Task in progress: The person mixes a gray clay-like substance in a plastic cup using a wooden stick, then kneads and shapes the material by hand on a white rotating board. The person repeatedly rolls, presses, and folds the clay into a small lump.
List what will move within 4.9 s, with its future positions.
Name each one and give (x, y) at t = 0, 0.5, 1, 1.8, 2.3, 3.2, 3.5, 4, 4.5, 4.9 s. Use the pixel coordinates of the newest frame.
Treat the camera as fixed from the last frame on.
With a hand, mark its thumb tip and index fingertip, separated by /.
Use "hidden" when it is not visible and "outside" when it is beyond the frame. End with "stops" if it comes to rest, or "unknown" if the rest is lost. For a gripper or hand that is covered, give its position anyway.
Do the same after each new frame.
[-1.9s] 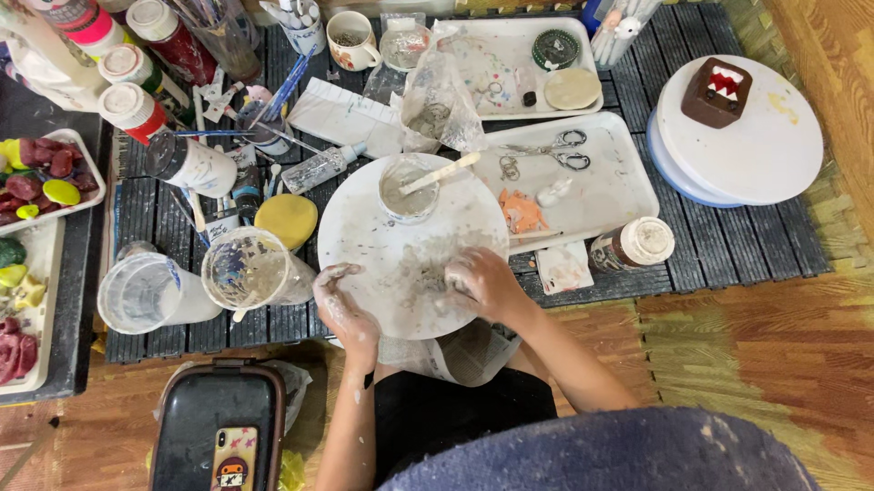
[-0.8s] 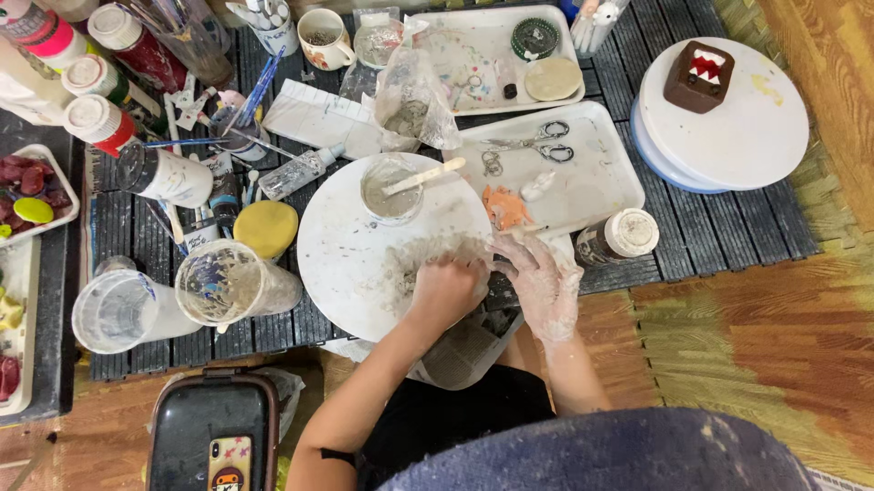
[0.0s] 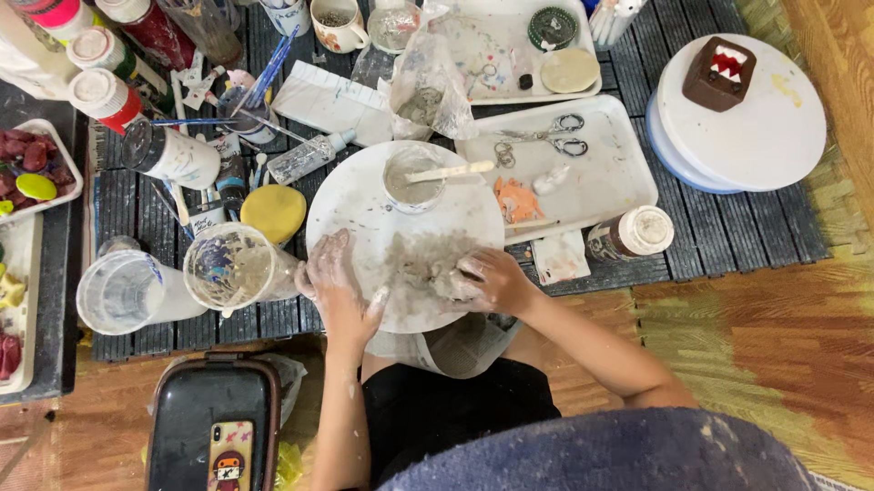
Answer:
left hand: (395, 282)/(351, 235) (397, 290)/(356, 239) (400, 286)/(355, 236) (383, 279)/(360, 245) (385, 278)/(357, 244) (391, 281)/(356, 244) (394, 283)/(355, 246) (395, 283)/(350, 245) (278, 328)/(296, 273) (334, 295)/(342, 292)
right hand: (454, 302)/(455, 274) (492, 310)/(496, 256) (444, 317)/(464, 282) (550, 230)/(543, 226) (540, 263)/(529, 218) (467, 305)/(467, 256) (472, 295)/(469, 266) (494, 283)/(491, 248) (481, 279)/(471, 272) (465, 287)/(473, 256)

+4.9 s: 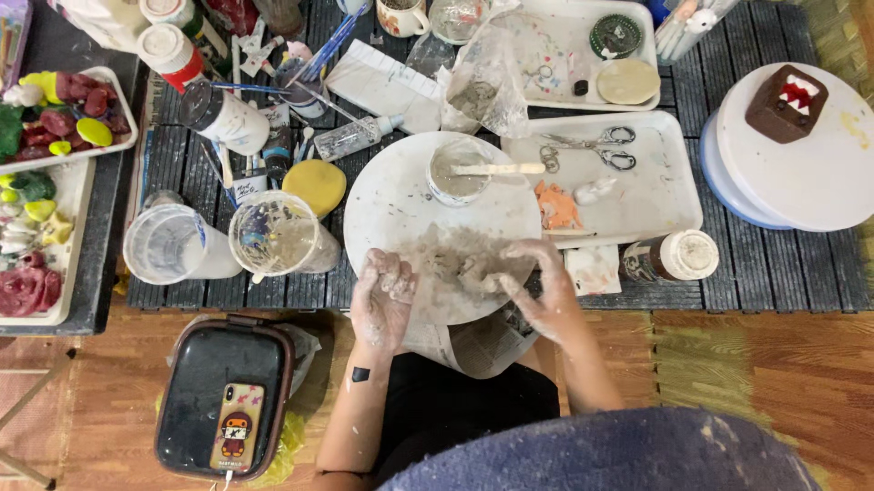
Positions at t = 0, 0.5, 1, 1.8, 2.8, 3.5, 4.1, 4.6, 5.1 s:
gray clay lump: (478, 273) (446, 279) (448, 286) (461, 292) (459, 294) (459, 281) (465, 267) (470, 266) (485, 244)
left hand: (371, 269)/(379, 268) (412, 291)/(408, 294) (426, 287)/(415, 256) (435, 298)/(423, 265) (456, 327)/(445, 281) (407, 294)/(393, 244) (414, 284)/(396, 242) (404, 280)/(395, 247) (410, 284)/(400, 250)
right hand: (499, 279)/(512, 249) (446, 305)/(441, 266) (443, 298)/(445, 276) (462, 287)/(459, 270) (480, 286)/(464, 277) (456, 316)/(454, 289) (443, 279)/(456, 262) (453, 308)/(461, 261) (464, 253)/(471, 241)

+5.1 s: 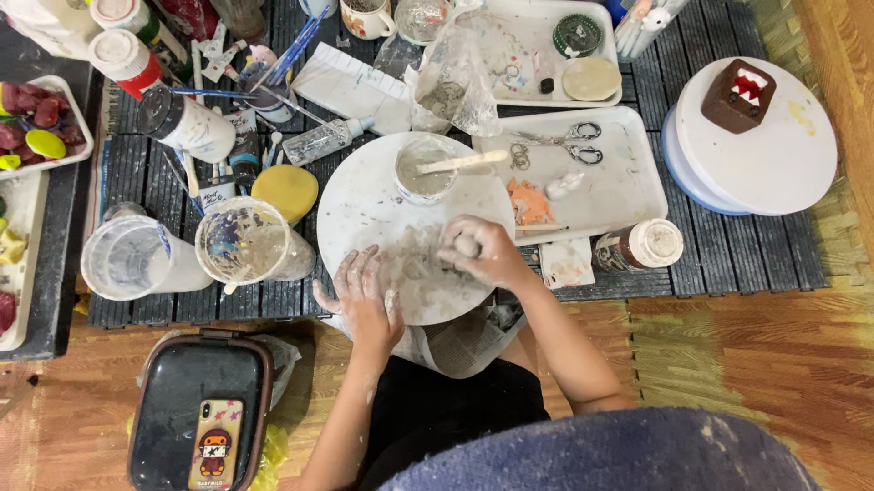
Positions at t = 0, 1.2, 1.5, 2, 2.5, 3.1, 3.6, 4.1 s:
gray clay lump: (466, 245) (428, 262) (408, 250) (433, 247) (424, 237) (433, 244) (422, 244) (423, 239)
left hand: (393, 289)/(381, 255) (390, 283)/(366, 250) (392, 284)/(367, 250) (391, 286)/(368, 247) (397, 290)/(373, 253) (426, 295)/(419, 219) (439, 286)/(406, 211) (439, 279)/(406, 212)
right hand: (445, 255)/(452, 243) (402, 271)/(420, 266) (384, 246)/(409, 249) (459, 298)/(433, 249) (426, 264)/(415, 224) (448, 273)/(428, 221) (438, 251)/(425, 211) (435, 254)/(426, 214)

